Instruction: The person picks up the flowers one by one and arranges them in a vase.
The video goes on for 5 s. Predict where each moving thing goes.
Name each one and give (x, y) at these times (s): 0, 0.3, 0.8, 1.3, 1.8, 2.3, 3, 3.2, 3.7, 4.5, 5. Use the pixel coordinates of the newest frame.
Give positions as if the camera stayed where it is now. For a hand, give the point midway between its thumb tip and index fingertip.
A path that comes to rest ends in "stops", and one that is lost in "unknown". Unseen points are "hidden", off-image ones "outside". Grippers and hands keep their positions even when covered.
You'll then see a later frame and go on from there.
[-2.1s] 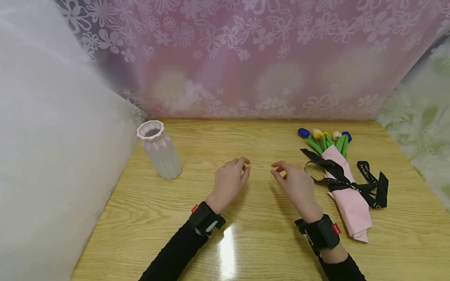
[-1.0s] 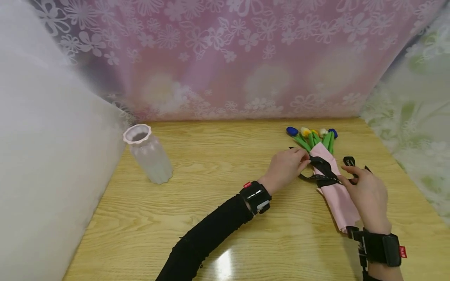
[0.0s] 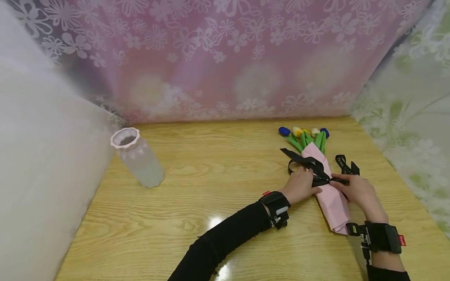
bunch of artificial tulips: (307, 140) (307, 140) (299, 140) (287, 140) (268, 140) (249, 140) (230, 141) stops
pink wrapping paper: (327, 189) (326, 189) (317, 189) (303, 188) (284, 187) (260, 187) (237, 188) stops
black printed ribbon: (328, 180) (328, 180) (318, 181) (303, 181) (284, 180) (259, 180) (234, 181) (234, 181) (235, 181) (237, 181) (239, 180)
left hand: (319, 181) (318, 182) (309, 183) (295, 182) (276, 180) (254, 179) (231, 180) (230, 180) (229, 178) (217, 148) (223, 161)
right hand: (333, 178) (332, 178) (322, 178) (308, 177) (289, 176) (267, 175) (245, 176) (244, 176) (247, 173) (260, 182) (259, 190)

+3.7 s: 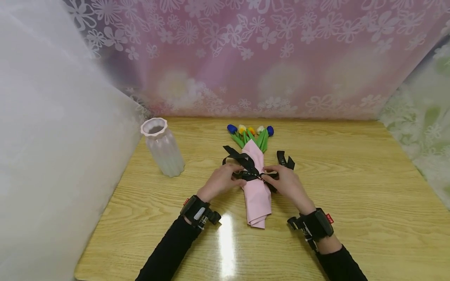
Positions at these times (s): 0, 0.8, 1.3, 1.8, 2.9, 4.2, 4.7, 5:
left hand: (248, 175) (238, 144) (242, 158) (238, 160) (220, 157) (224, 156) (215, 154) (225, 151)
right hand: (266, 171) (280, 181) (278, 189) (278, 189) (294, 194) (282, 184) (291, 187) (284, 184)

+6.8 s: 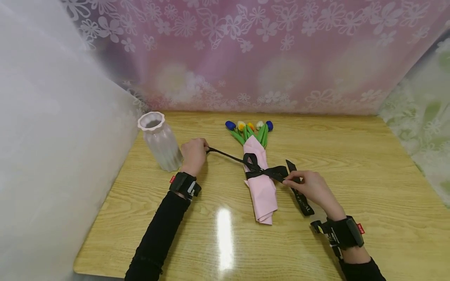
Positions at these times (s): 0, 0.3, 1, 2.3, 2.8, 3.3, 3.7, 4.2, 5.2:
left hand: (212, 147) (226, 143) (250, 164) (243, 156) (230, 154) (208, 149) (243, 158) (243, 161) (219, 173)
right hand: (286, 183) (284, 181) (271, 177) (272, 178) (278, 178) (288, 181) (275, 177) (277, 177) (315, 178)

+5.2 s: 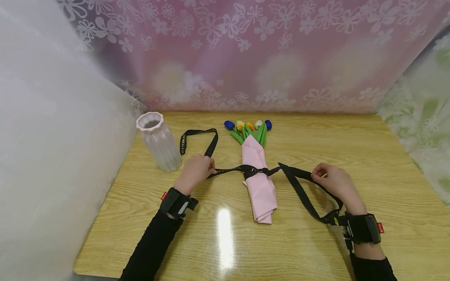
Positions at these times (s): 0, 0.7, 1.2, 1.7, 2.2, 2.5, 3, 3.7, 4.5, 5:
left hand: (218, 172) (204, 186) (206, 171) (259, 170) (251, 169) (239, 168) (265, 161) unknown
right hand: (314, 176) (322, 181) (318, 162) (266, 168) (267, 172) (279, 170) (265, 169) (296, 169) (272, 172) (307, 172)

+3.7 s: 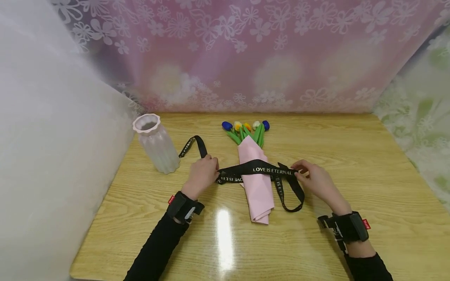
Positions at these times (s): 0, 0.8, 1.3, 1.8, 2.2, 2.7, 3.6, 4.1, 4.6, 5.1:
black printed ribbon: (257, 167) (259, 170) (256, 166) (255, 171) (256, 174) (268, 181) (272, 177) stops
right hand: (294, 169) (270, 173) (304, 172) (286, 166) (284, 175) (331, 169) (336, 190) (336, 180) (281, 157) (267, 154)

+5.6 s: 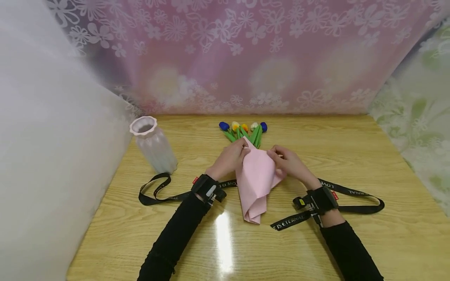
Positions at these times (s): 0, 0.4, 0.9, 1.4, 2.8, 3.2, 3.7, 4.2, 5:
pink wrapping paper: (255, 180) (254, 180) (244, 182) (237, 184) (247, 186) (247, 184) (250, 187) (246, 220) (249, 222)
left hand: (251, 149) (232, 149) (212, 152) (183, 173) (228, 154) (230, 154) (224, 170) (216, 241) (225, 205)
right hand: (272, 155) (276, 152) (270, 156) (282, 168) (312, 195) (312, 192) (314, 169) (313, 172) (285, 206)

